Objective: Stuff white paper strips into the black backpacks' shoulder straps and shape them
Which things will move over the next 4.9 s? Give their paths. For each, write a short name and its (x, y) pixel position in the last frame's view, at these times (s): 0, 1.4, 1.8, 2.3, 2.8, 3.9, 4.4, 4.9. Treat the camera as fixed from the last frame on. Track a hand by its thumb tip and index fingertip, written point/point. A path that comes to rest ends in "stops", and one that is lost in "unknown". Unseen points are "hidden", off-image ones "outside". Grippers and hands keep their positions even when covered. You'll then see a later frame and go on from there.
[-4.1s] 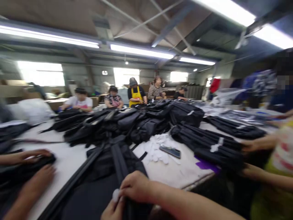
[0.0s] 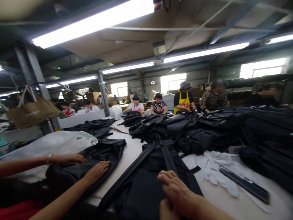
black backpack: (153, 180) (162, 181) (162, 180) (164, 179) (161, 180) hidden (162, 182) (166, 198)
white paper strip: hidden (174, 194) (174, 194) (176, 195) (175, 197) hidden (200, 201) (200, 201)
left hand: (135, 171)/(133, 177) (172, 185)/(176, 199) (172, 185)/(174, 200) (179, 186)/(177, 193) (168, 179)/(169, 188) unknown
right hand: (168, 200)/(162, 195) (179, 188)/(183, 198) (180, 188)/(183, 199) (185, 187)/(184, 187) (186, 188)/(184, 180) unknown

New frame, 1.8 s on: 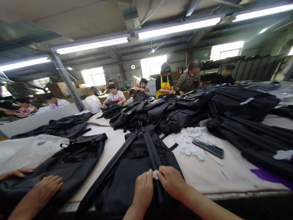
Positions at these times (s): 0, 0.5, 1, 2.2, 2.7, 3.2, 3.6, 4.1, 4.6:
black backpack: (142, 168) (143, 167) (140, 168) hidden (137, 175) (143, 189) (144, 192) (150, 182) (147, 182)
white paper strip: (155, 175) (158, 174) (156, 176) hidden (174, 177) stops
left hand: (151, 170)/(154, 183) (157, 170)/(156, 175) (146, 166)/(148, 174) unknown
right hand: (158, 171)/(162, 179) (163, 168)/(163, 168) (164, 169)/(163, 161) unknown

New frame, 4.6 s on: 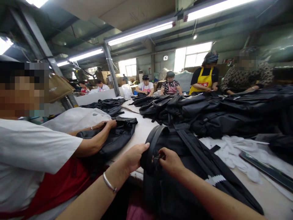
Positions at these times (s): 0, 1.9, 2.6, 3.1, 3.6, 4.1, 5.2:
black backpack: (185, 171) (189, 162) (189, 169) stops
left hand: (150, 144)/(152, 151) (152, 160)/(155, 169) (150, 158)/(152, 167) (149, 161)/(152, 170) (148, 160)/(151, 169) (148, 161)/(149, 167) (155, 165)/(154, 164)
right hand: (161, 159)/(159, 155) (157, 159)/(155, 155) (154, 188)/(152, 182) (154, 188)/(156, 186) (157, 181)/(159, 183) (158, 186)/(157, 184) (156, 173)/(148, 161)

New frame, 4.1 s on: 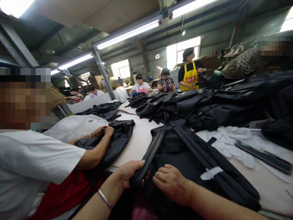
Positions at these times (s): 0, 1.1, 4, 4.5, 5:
black backpack: (187, 166) (187, 166) (183, 159) (181, 163) (181, 162)
white paper strip: hidden hidden (187, 167) (171, 186) (171, 187)
left hand: (145, 162)/(147, 168) (152, 165)/(152, 164) (156, 171)/(155, 178) (151, 171)/(152, 177) (151, 171)/(152, 178)
right hand: (156, 186)/(156, 184) (153, 173)/(145, 162) (191, 169)/(189, 171) (165, 180)/(160, 176) (159, 177)/(157, 172)

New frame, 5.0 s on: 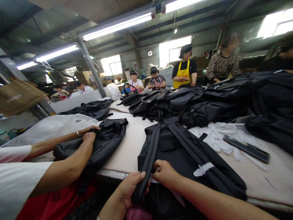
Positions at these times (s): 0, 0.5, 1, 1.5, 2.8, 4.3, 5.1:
black backpack: (176, 161) (176, 163) (176, 162) (177, 164) (169, 164) (170, 162) (171, 162)
white paper strip: (167, 188) (165, 188) (155, 181) (156, 182) (155, 186) (155, 185) (152, 180)
right hand: (155, 178)/(153, 173) (156, 185)/(157, 188) (155, 182)/(155, 182) (150, 172)/(151, 181) (148, 169)/(155, 178) (168, 178)/(148, 181) (160, 177)/(152, 176)

